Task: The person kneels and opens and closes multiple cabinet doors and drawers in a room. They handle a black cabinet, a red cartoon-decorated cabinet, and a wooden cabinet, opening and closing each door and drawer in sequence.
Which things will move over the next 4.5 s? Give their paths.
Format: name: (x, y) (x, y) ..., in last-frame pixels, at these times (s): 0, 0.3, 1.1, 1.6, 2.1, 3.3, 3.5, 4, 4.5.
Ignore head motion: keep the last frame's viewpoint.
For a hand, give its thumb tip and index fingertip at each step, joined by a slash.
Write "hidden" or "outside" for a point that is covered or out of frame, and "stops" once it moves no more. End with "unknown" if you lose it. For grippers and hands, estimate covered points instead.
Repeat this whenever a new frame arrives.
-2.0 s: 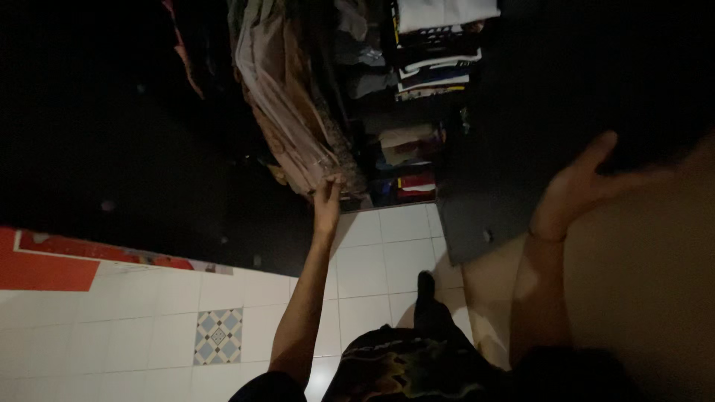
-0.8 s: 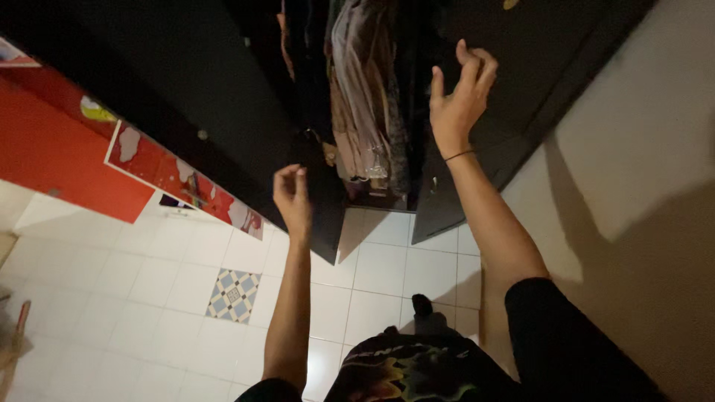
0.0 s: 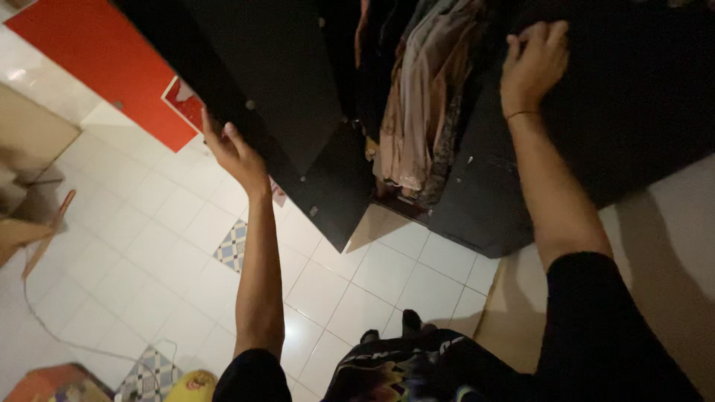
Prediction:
black wardrobe door with mirror: (263, 100) (275, 114) (360, 98) (393, 85) (401, 78) (382, 42) (379, 45) (390, 48) (390, 48)
left hand: (228, 123)/(204, 107) (228, 129)/(214, 116) (351, 166)/(354, 156) (340, 179)/(341, 167) (312, 191)/(311, 181) (452, 105)/(422, 80) (450, 108)/(420, 82) (464, 112)/(420, 81) (464, 136)/(435, 109)
right hand: (516, 34)/(526, 36) (446, 43)/(460, 41) (388, 64)/(400, 38) (471, 9)/outside (489, 0)/outside (480, 114)/(502, 109) (476, 121)/(498, 114) (456, 156)/(479, 115) (476, 139)/(483, 109)

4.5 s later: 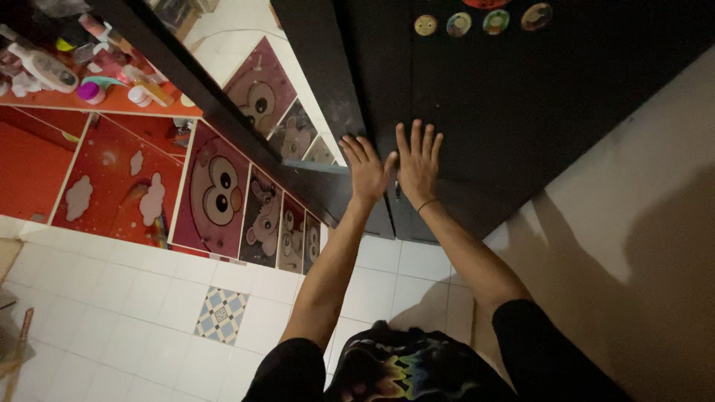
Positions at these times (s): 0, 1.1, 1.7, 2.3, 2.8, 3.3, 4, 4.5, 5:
black wardrobe door with mirror: (296, 89) (321, 114) (310, 108) stops
pink cartoon bird cabinet door: (214, 192) (214, 192) (215, 179) (221, 144) (219, 126) (224, 112) (214, 117) (236, 123) (228, 116)
red cabinet door with rainbow and penguin: (123, 188) (123, 188) (123, 188) (123, 188) (118, 156) (133, 143) (145, 150) (169, 156) (169, 156)
left hand: (394, 153)/(358, 136) (339, 189)/(334, 184) (242, 238)/(244, 247) (185, 226)/(184, 227) (167, 200)/(149, 189) (185, 172)/(174, 155) (183, 182)/(183, 165) (183, 206)/(186, 196) (208, 207)/(210, 194)
right hand: (406, 153)/(401, 124) (353, 169)/(352, 134) (229, 212)/(210, 179) (201, 185)/(185, 159) (188, 158)/(170, 140) (189, 126)/(170, 104) (186, 125)/(169, 103) (219, 137)/(202, 116) (212, 133)/(200, 113)

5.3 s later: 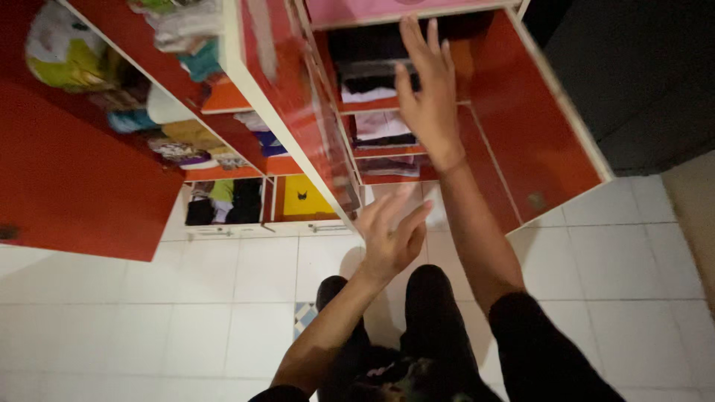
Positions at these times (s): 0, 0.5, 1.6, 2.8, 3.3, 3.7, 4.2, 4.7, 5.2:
red cabinet door with rainbow and penguin: (296, 112) (350, 129) (276, 145) (289, 78) (284, 163) stops
gray cartoon mouse cabinet door: (531, 117) (531, 117) (531, 117) (607, 62) (636, 115) (557, 130) (532, 129) (524, 69) (524, 68)
left hand: (415, 214)/(424, 204) (379, 187)/(336, 171) (215, 170)/(194, 157) (241, 73)/(194, 57) (331, 169)/(317, 147) (454, 204)/(452, 177) (437, 168)/(436, 141) (416, 164)/(413, 137) (414, 134)/(409, 96)
right hand: (400, 65)/(405, 23) (438, 171)/(450, 140) (271, 215)/(267, 194) (610, 186)/(616, 177) (675, 191)/(710, 174) (508, 195)/(534, 183) (472, 144)/(499, 114) (412, 45)/(422, 47) (401, 21)/(412, 19)

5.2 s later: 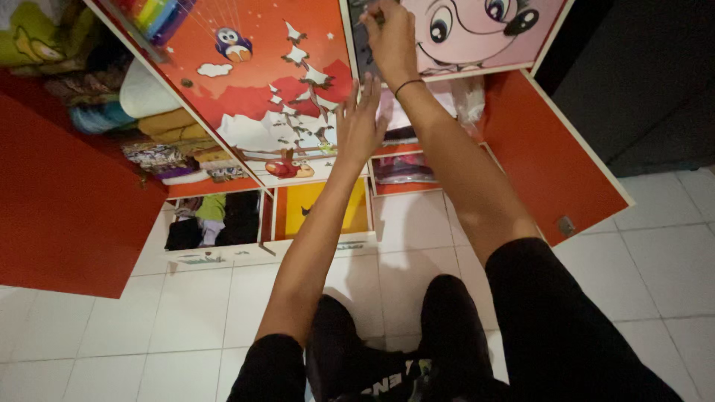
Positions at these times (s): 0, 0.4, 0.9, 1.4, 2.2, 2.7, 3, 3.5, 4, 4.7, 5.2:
gray cartoon mouse cabinet door: (458, 28) (439, 87) stops
beige and red cartoon face cabinet door: (553, 151) (553, 151) (490, 153) (434, 140) (425, 125) (422, 126) (422, 132) stops
gray penguin face cabinet door: (485, 210) (485, 210) (485, 210) (485, 210) (485, 210) (485, 210) (457, 205) (447, 220) (427, 211) (413, 190) (414, 191)
left hand: (382, 119)/(375, 82) (385, 159)/(377, 132) (435, 210)/(435, 188) (397, 184)/(394, 170) (334, 192)/(329, 178) (327, 196)/(320, 182) (332, 208)/(329, 199) (369, 238)/(372, 231) (391, 249)/(390, 232) (337, 265)/(328, 247) (335, 273)/(329, 256)
right hand: (364, 13)/(372, 12) (470, 122)/(480, 107) (520, 183)/(523, 171) (419, 170)/(421, 162) (370, 138)/(369, 142) (383, 153)/(378, 143) (478, 188)/(490, 180) (450, 226)/(459, 223) (410, 221)/(416, 223) (373, 217)/(372, 197) (366, 211)/(364, 182)

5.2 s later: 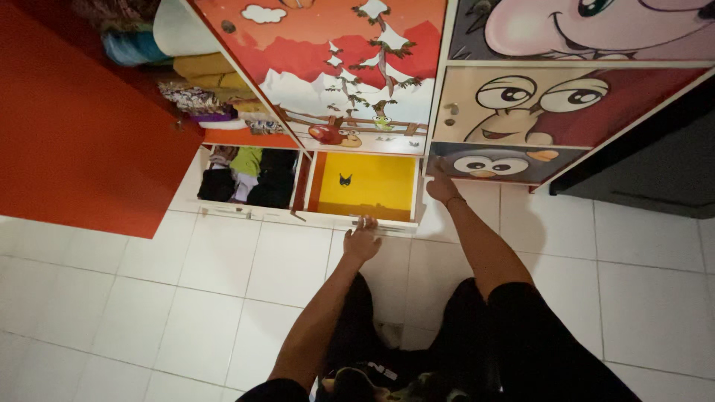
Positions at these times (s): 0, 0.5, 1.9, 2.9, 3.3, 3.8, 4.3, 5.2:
gray penguin face cabinet door: (500, 165) (527, 150) stops
drawer with yellow bottom: (363, 188) (363, 188) (373, 161) (373, 157) (415, 143) stops
drawer filled with clothes: (248, 179) (248, 179) (248, 179) (248, 179) (248, 179) (248, 179) (248, 179) (304, 155)
left hand: (381, 239)/(375, 219) (364, 230)/(359, 206) (356, 199)/(355, 173) (352, 196)/(338, 179) (339, 208)/(332, 191) (301, 191)/(296, 178) (299, 210)/(273, 192) (305, 196)/(289, 160)
right hand: (426, 176)/(429, 141) (424, 172)/(425, 171) (400, 201)/(400, 180) (385, 187)/(397, 155) (386, 204)/(395, 170) (377, 199)/(379, 170) (372, 207)/(377, 178) (338, 201)/(342, 161)

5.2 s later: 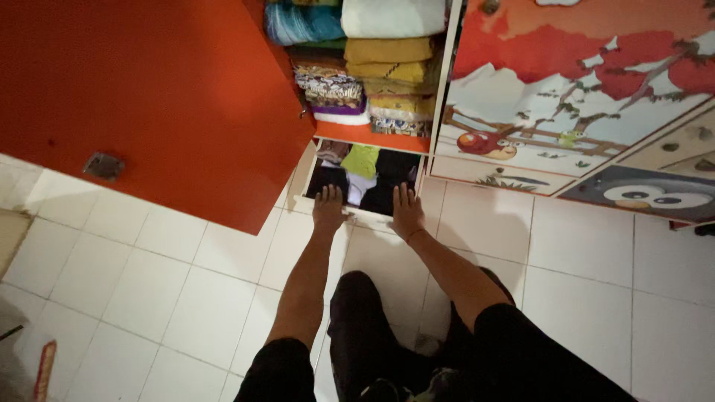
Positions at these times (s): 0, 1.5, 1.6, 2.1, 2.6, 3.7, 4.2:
drawer filled with clothes: (362, 181) (354, 166) (354, 166) (352, 155) (368, 163) stops
large red cabinet door: (156, 106) (156, 106) (156, 106) (156, 106) (156, 106) (181, 102) (282, 68)
left hand: (353, 216)/(340, 178) (348, 181)/(329, 158) (347, 179)/(326, 168) (353, 180)/(342, 161) (357, 171)/(351, 161) (198, 179)/(205, 182) (327, 109)/(283, 64)
right hand: (387, 225)/(396, 183) (394, 185)/(389, 170) (398, 187)/(395, 174) (400, 168)/(399, 168) (398, 165)/(400, 156) (389, 165)/(397, 154) (343, 177)/(346, 118)

